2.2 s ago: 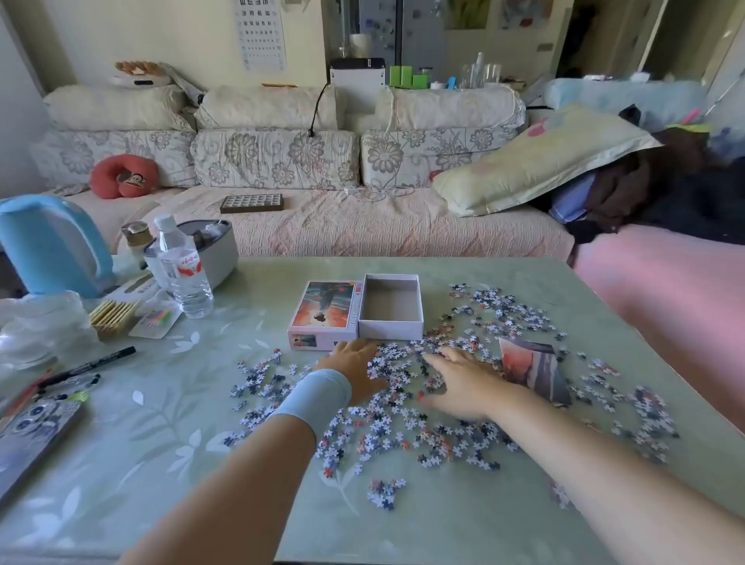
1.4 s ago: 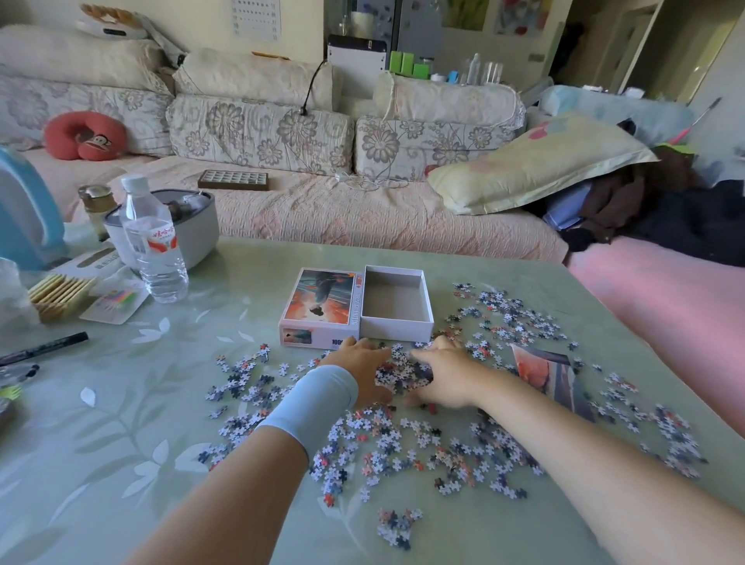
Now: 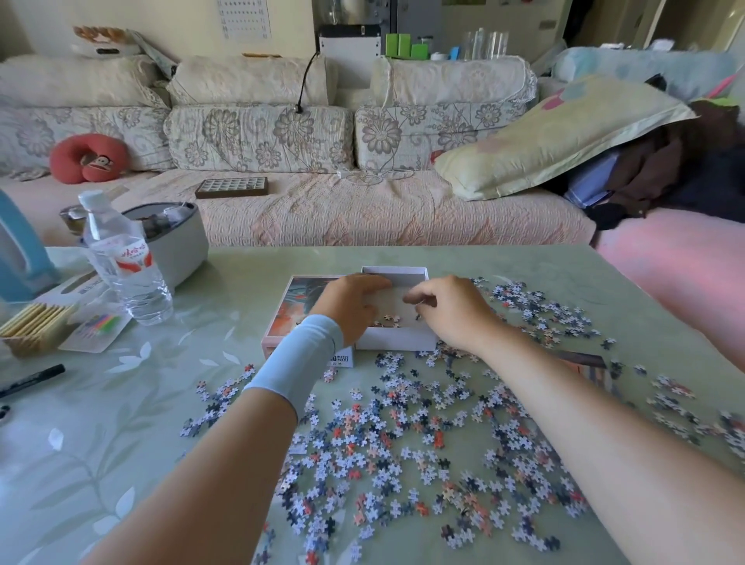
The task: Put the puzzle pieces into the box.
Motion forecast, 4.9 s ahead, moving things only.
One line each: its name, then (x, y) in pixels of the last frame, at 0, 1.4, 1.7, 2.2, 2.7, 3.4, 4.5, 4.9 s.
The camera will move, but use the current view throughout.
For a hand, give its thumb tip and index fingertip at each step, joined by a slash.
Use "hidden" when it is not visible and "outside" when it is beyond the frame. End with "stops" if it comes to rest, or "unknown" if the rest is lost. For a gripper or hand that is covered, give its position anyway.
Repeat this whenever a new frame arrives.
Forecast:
red illustrated instruction sheet: (582, 368) (582, 368) (582, 368) (582, 368) (582, 368) (582, 368) (553, 362) (505, 308)
small jigsaw puzzle pieces: (407, 437) (424, 398) (426, 397) (411, 403) (409, 309) (407, 457) stops
left hand: (370, 307)/(387, 282) (433, 425)/(414, 357) (425, 410)/(425, 389) (402, 403)/(412, 392) (392, 305)/(401, 299) (384, 344)/(392, 324) (519, 374)/(548, 352) (494, 313)/(503, 283)
right hand: (424, 304)/(405, 297) (446, 421)/(440, 359) (439, 423)/(432, 379) (423, 428)/(418, 405) (415, 305)/(420, 295) (431, 335)/(404, 337) (560, 383)/(537, 350) (531, 295)/(534, 304)

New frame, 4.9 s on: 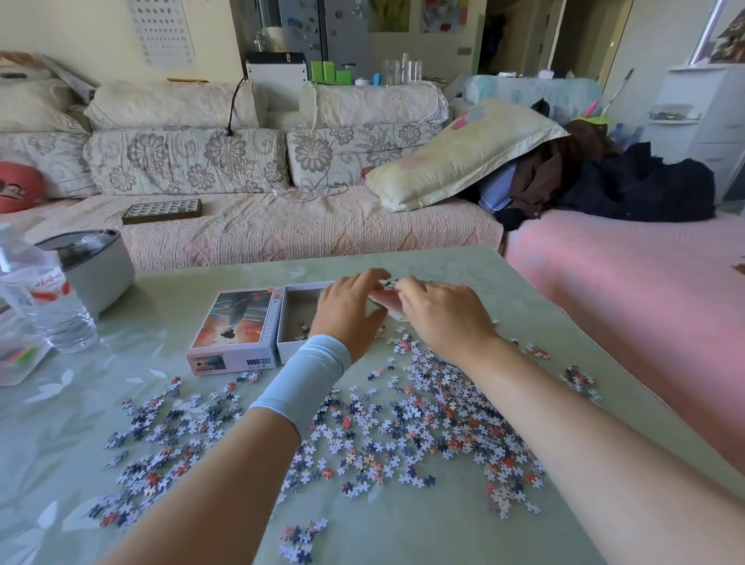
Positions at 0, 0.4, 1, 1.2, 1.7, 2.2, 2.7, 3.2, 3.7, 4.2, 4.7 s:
red illustrated instruction sheet: (389, 301) (312, 286) (304, 306) (293, 318) (280, 322) (256, 342) stops
small jigsaw puzzle pieces: (390, 425) (390, 425) (390, 425) (390, 425) (390, 425) (282, 430) (285, 428) (294, 406) (313, 309) (315, 448) (236, 407)
left hand: (381, 305)/(386, 280) (301, 288)/(299, 289) (292, 321)/(282, 301) (293, 320)/(284, 304) (296, 326)/(297, 316) (304, 449)/(304, 397) (297, 445)/(298, 398) (291, 410)/(297, 396) (301, 322)/(301, 318) (269, 327)/(286, 322) (227, 415)/(237, 393)
right hand: (398, 287)/(407, 294) (354, 296)/(350, 294) (350, 304)/(340, 306) (327, 321)/(332, 337) (326, 326)/(317, 334) (334, 411)/(298, 397) (299, 452)/(312, 385) (317, 408)/(305, 395) (329, 319)/(327, 306) (317, 323)/(297, 317) (262, 393)/(229, 381)

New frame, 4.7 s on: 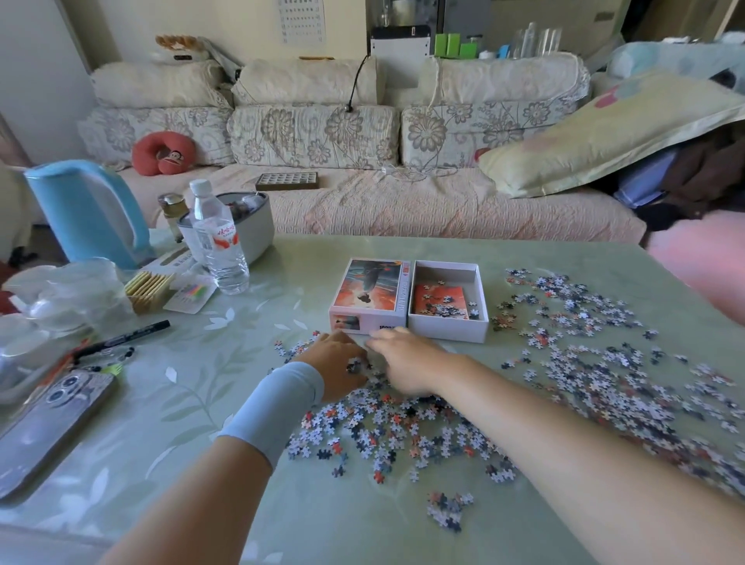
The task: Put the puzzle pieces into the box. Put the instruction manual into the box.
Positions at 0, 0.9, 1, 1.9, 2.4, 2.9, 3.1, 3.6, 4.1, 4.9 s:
white puzzle box tray: (447, 301) (445, 300) (444, 301) (442, 306) (430, 308) (431, 317) (441, 319) stops
illustrated puzzle box lid: (370, 294) (370, 294) (370, 294) (370, 294) (333, 283) stops
small jigsaw puzzle pieces: (368, 368) (434, 423) (434, 423) (434, 423) (434, 423) (434, 423) (434, 423) (445, 394) (443, 396) (446, 430)
left hand: (367, 373)/(372, 355) (396, 339)/(403, 309) (399, 341)/(407, 309) (402, 314)/(412, 291) (367, 299)/(369, 278) (408, 333)/(428, 323) (429, 340)/(442, 320) (451, 425)/(443, 373) (447, 415)/(443, 391) (427, 321)/(436, 314)
right hand: (400, 359)/(366, 343) (487, 334)/(465, 307) (489, 332)/(465, 315) (489, 308)/(471, 311) (457, 316)/(439, 313) (458, 333)/(447, 334) (469, 333)/(453, 323) (457, 416)/(459, 364) (455, 412)/(448, 396) (463, 303)/(454, 300)

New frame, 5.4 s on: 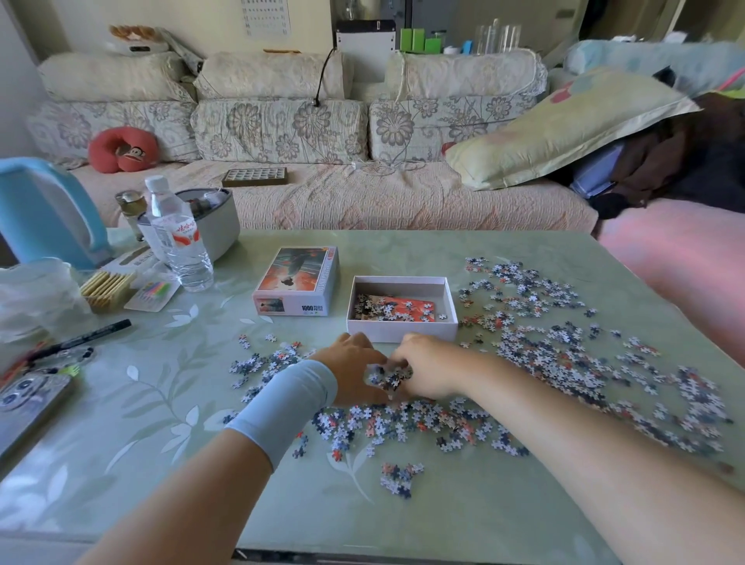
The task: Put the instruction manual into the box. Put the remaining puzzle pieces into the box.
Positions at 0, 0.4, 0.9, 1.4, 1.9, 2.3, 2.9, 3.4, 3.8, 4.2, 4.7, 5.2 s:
small jigsaw puzzle pieces: (388, 375) (386, 381) (384, 375) (393, 306) (341, 413) (296, 374) (359, 394) (394, 384) (390, 375) (397, 308) (414, 411) (414, 411)
left hand: (394, 397)/(392, 362) (387, 411)/(383, 360) (378, 380)/(384, 369) (388, 312)/(397, 295) (294, 339)/(289, 318) (299, 374)/(291, 339) (338, 392)/(329, 341) (390, 412)/(379, 345) (381, 378)/(384, 365) (378, 313)/(377, 309) (385, 304)/(397, 294) (413, 391)/(413, 356)
right hand: (388, 394)/(384, 369) (384, 406)/(392, 357) (406, 370)/(389, 371) (408, 298)/(399, 291) (351, 347)/(327, 332) (324, 373)/(294, 342) (391, 358)/(353, 360) (396, 412)/(402, 348) (401, 383)/(390, 372) (411, 316)/(409, 306) (421, 322)/(405, 305) (448, 339)/(426, 346)

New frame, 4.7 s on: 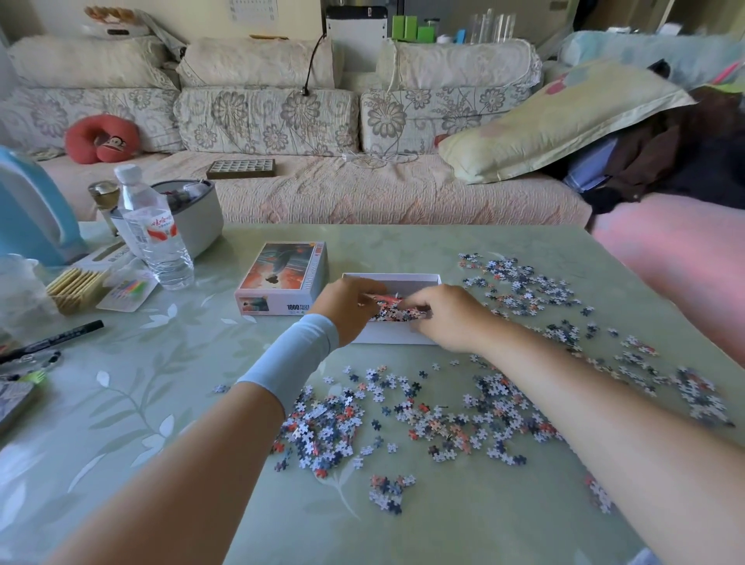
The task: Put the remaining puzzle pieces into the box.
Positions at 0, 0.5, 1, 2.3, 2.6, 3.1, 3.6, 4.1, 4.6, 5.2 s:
small jigsaw puzzle pieces: (402, 417) (402, 417) (434, 406) (407, 306) (408, 413) (421, 391) (416, 391) (412, 373) (397, 309) (300, 425)
left hand: (374, 304)/(388, 293) (404, 396)/(404, 358) (432, 430)/(424, 374) (397, 299)/(399, 289) (392, 319)/(401, 315) (417, 398)/(415, 364) (410, 396)/(410, 376) (395, 384)/(403, 380) (388, 305)/(397, 295) (285, 369)/(275, 341)
right hand: (413, 322)/(396, 304) (441, 341)/(417, 349) (459, 396)/(435, 351) (419, 290)/(412, 281) (424, 330)/(406, 330) (437, 385)/(418, 351) (425, 406)/(419, 378) (425, 360)/(415, 358) (413, 309)/(399, 307) (344, 388)/(321, 359)

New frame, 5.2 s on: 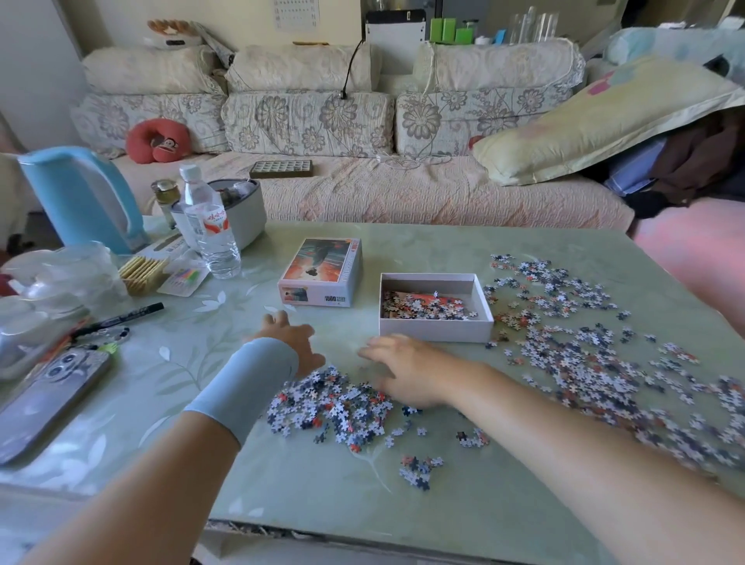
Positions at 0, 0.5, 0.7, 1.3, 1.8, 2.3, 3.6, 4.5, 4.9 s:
small jigsaw puzzle pieces: (335, 404) (335, 404) (310, 409) (352, 405) (404, 378) (407, 356) (416, 375) (421, 288) (413, 417)
left hand: (323, 355)/(314, 329) (324, 371)/(330, 341) (271, 430)/(251, 365) (308, 392)/(324, 385) (395, 391)/(395, 371) (395, 363)/(395, 358) (416, 384)/(421, 364) (419, 298)/(420, 282) (400, 322)/(416, 320)
right hand: (377, 374)/(356, 347) (374, 378)/(361, 369) (304, 434)/(301, 358) (367, 401)/(358, 393) (407, 386)/(402, 360) (416, 358)/(413, 351) (425, 394)/(422, 375) (441, 292)/(443, 288) (450, 326)/(434, 323)

